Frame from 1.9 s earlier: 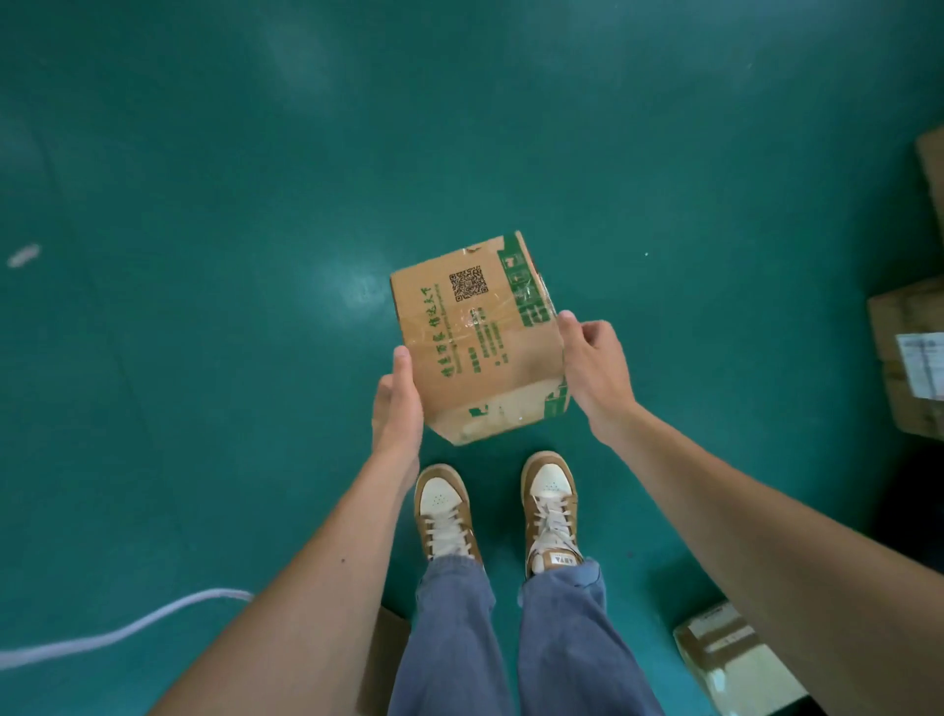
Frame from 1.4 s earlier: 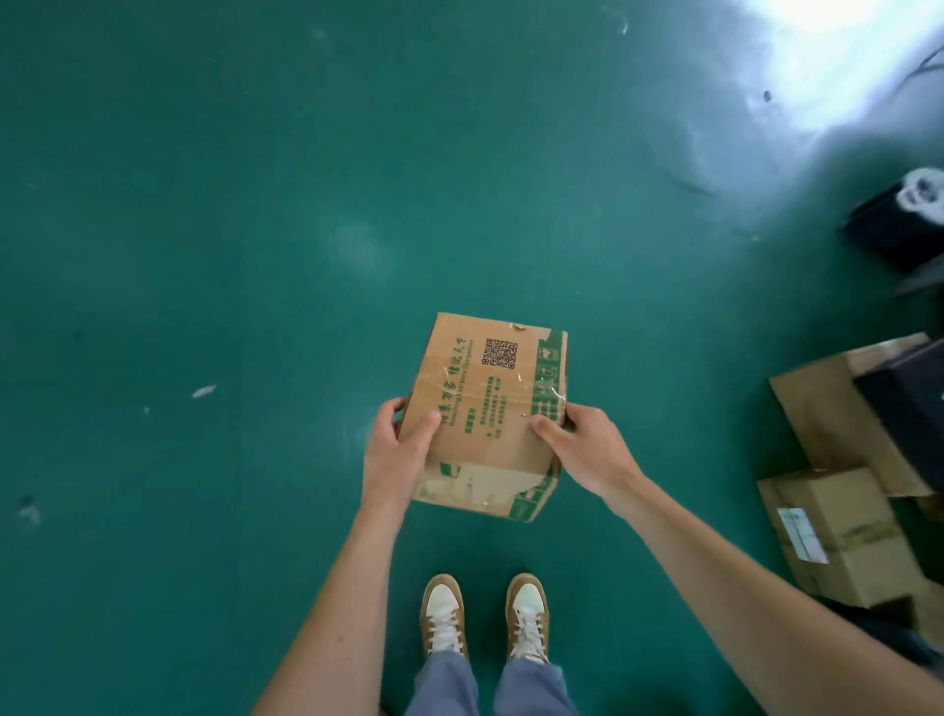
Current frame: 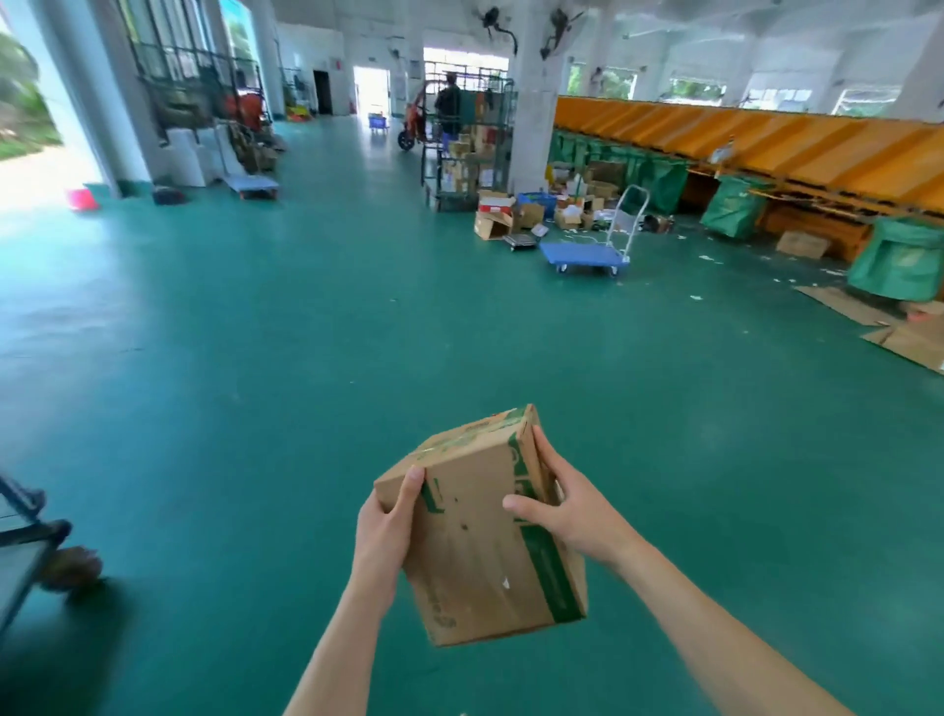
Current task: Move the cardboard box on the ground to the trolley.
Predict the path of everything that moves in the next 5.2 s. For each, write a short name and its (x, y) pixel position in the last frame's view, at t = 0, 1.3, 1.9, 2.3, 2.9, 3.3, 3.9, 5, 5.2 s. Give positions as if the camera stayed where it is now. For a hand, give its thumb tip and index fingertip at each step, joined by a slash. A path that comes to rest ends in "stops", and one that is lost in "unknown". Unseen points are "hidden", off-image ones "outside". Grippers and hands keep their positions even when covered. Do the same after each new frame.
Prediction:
cardboard box with green print and QR code: (484, 528) outside outside outside outside outside hidden hidden hidden
left hand: (421, 466)/(419, 471) outside outside outside outside outside unknown
right hand: (498, 500)/(529, 422) outside outside outside outside outside unknown

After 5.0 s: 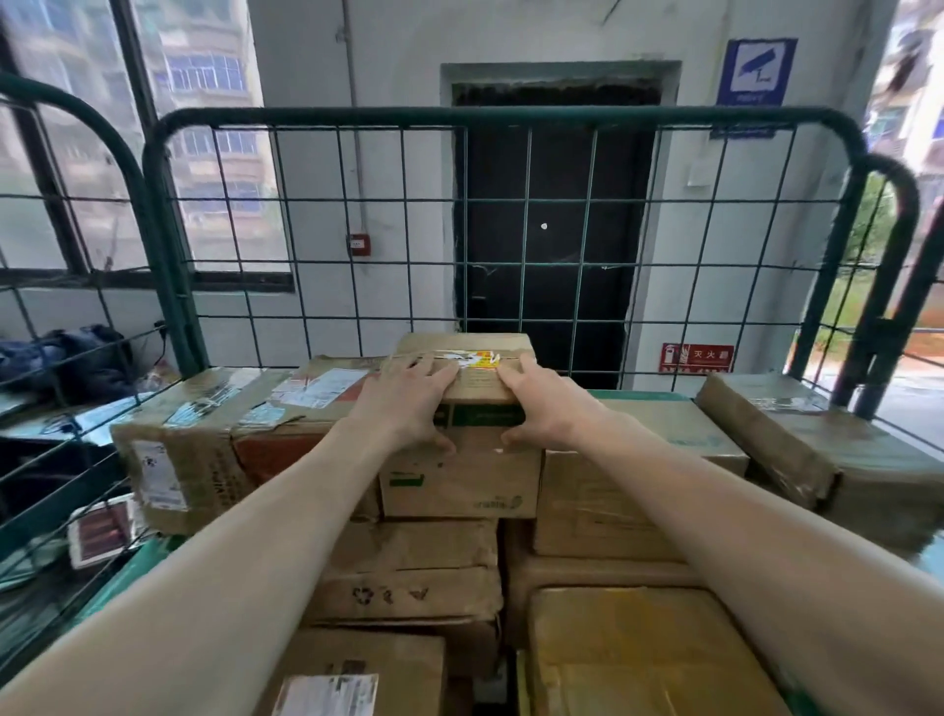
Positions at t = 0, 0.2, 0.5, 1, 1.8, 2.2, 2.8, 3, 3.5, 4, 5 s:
left hand: (456, 449)/(454, 358) (450, 447)/(453, 362) (453, 436)/(453, 357) (460, 433)/(459, 359) (433, 473)/(410, 403) (342, 666)/(346, 590) unknown
right hand: (503, 433)/(501, 359) (499, 434)/(496, 362) (499, 423)/(496, 358) (501, 430)/(504, 361) (495, 497)/(534, 401) outside/(468, 596) outside unknown

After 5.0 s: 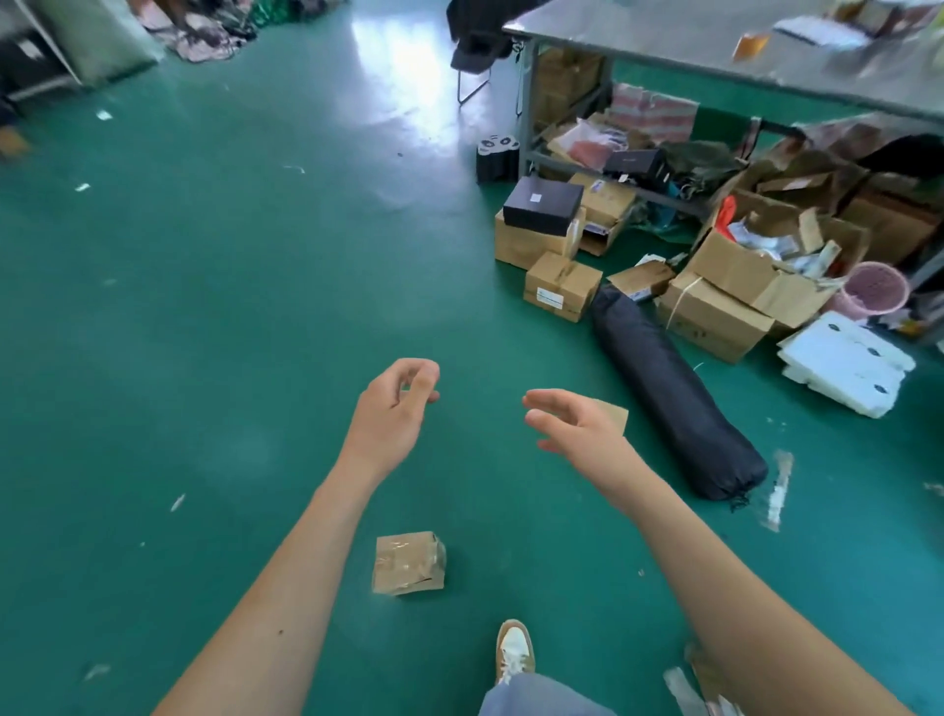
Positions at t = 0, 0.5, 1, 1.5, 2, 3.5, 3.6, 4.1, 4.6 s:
plain cardboard box with clear tape: (611, 418) (611, 418) (611, 418) (611, 418) (611, 418) (659, 465) (670, 471) (756, 532) outside
left hand: (431, 364)/(441, 371) (619, 285)/(617, 302) (717, 242)/(715, 257) (737, 264)/(727, 279) (683, 348)/(678, 354) (680, 437)/(659, 433) (696, 446)/(678, 441) (793, 508)/(819, 517) outside
right hand: (530, 413)/(524, 397) (674, 364)/(667, 354) (744, 325)/(746, 323) (742, 359)/(738, 363) (692, 404)/(686, 405) (666, 488)/(662, 496) (679, 496)/(677, 503) (754, 590)/(753, 597) outside

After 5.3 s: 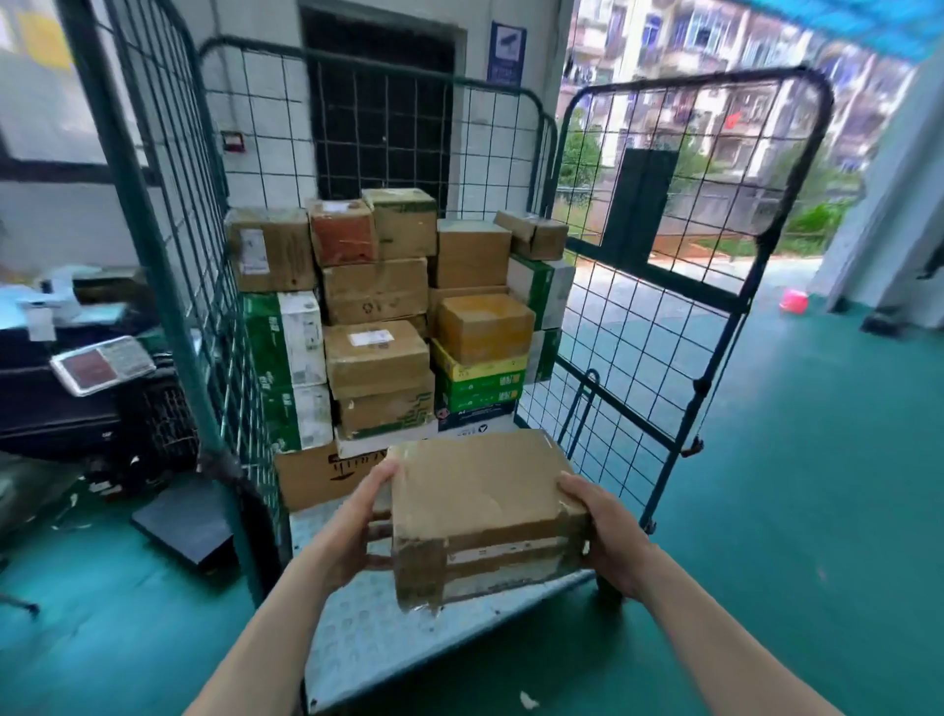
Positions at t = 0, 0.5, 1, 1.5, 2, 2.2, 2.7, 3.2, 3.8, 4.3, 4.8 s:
plain cardboard box with clear tape: (487, 517) (531, 409) (536, 331) (459, 311) (336, 272) (312, 268) (289, 274) (281, 274) (280, 274) (277, 271) (281, 280)
left hand: (405, 454)/(413, 484) (468, 369)/(473, 404) (484, 303)/(489, 337) (411, 281)/(420, 303) (320, 273)/(281, 257) (300, 274)/(264, 251) (281, 282)/(256, 267) (278, 283)/(257, 268) (273, 287)/(255, 265) (276, 288)/(255, 260) (328, 284)/(315, 282)
right hand: (556, 472)/(543, 484) (590, 371)/(576, 397) (607, 303)/(587, 322) (494, 291)/(488, 306) (361, 256)/(370, 261) (333, 254)/(340, 254) (315, 269)/(326, 262) (309, 272)/(310, 261) (307, 272)/(307, 262) (307, 276)/(310, 257) (359, 293)/(364, 277)

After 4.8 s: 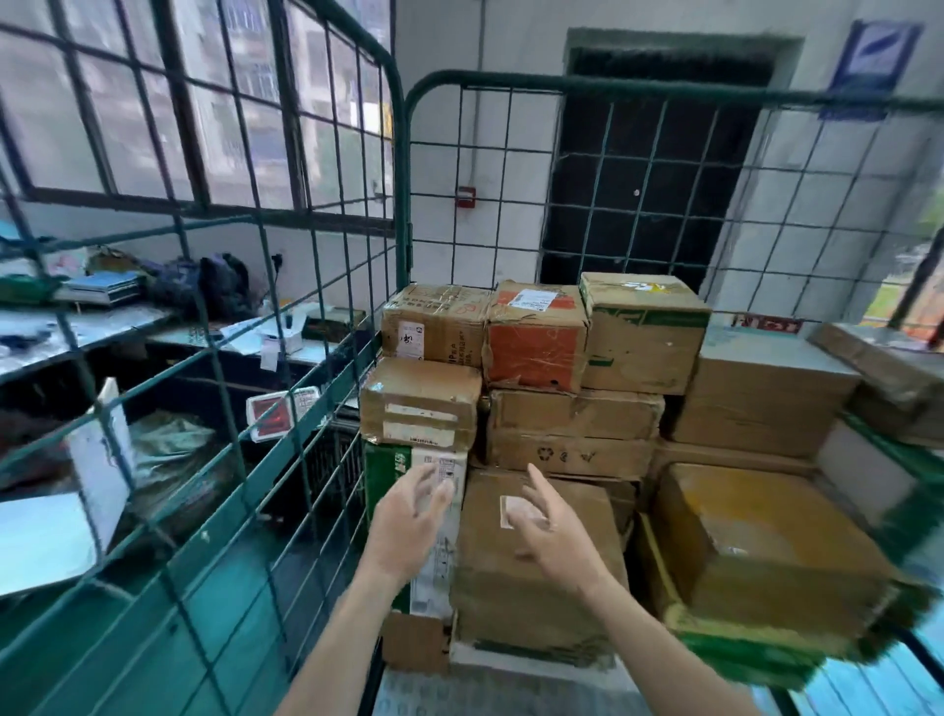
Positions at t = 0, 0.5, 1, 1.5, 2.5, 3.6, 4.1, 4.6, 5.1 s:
left hand: (451, 489)/(438, 467) outside outside outside outside outside outside outside (631, 702)/outside
right hand: (509, 512)/(532, 466) outside outside outside outside outside outside outside outside

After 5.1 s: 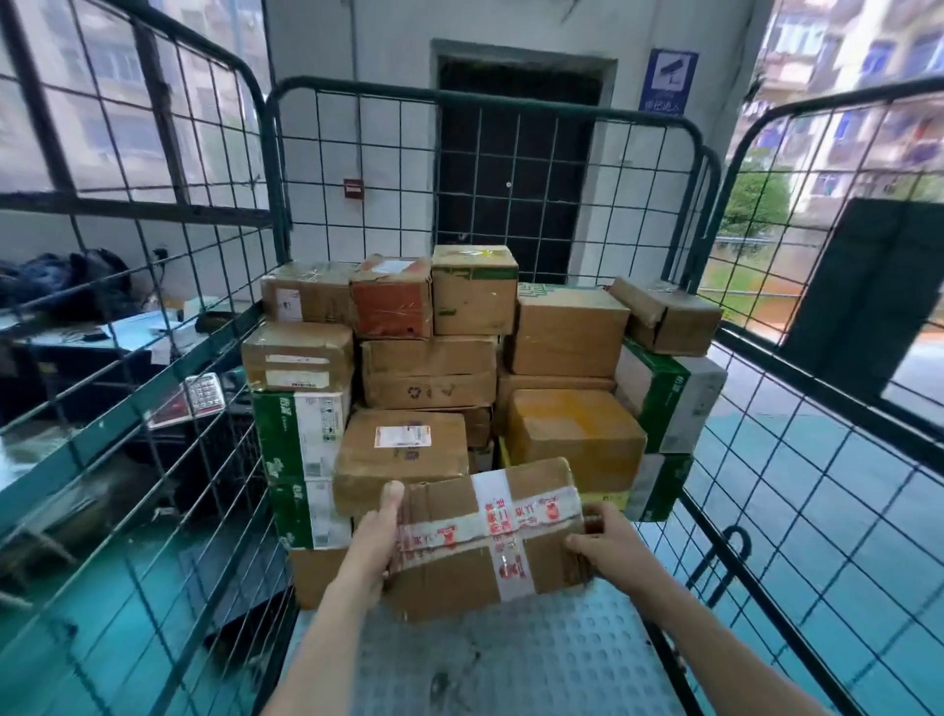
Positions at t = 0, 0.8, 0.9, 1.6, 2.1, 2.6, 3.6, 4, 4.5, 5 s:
cardboard box with red-and-white tape: (487, 537) (460, 396) (460, 387) (595, 359) (605, 356) (609, 357) (620, 366) (620, 366) hidden hidden
left hand: (406, 478)/(416, 518) (409, 396)/(390, 387) (420, 394)/(392, 379) (569, 370)/(536, 356) (579, 368)/(545, 356) (581, 369)/(548, 358) (702, 469)/(701, 476) outside unknown
right hand: (558, 536)/(570, 521) (520, 415)/(516, 424) (518, 404)/(516, 409) (629, 368)/(642, 367) (631, 374)/(643, 361) (629, 375)/(640, 362) (765, 525)/(784, 525) outside unknown

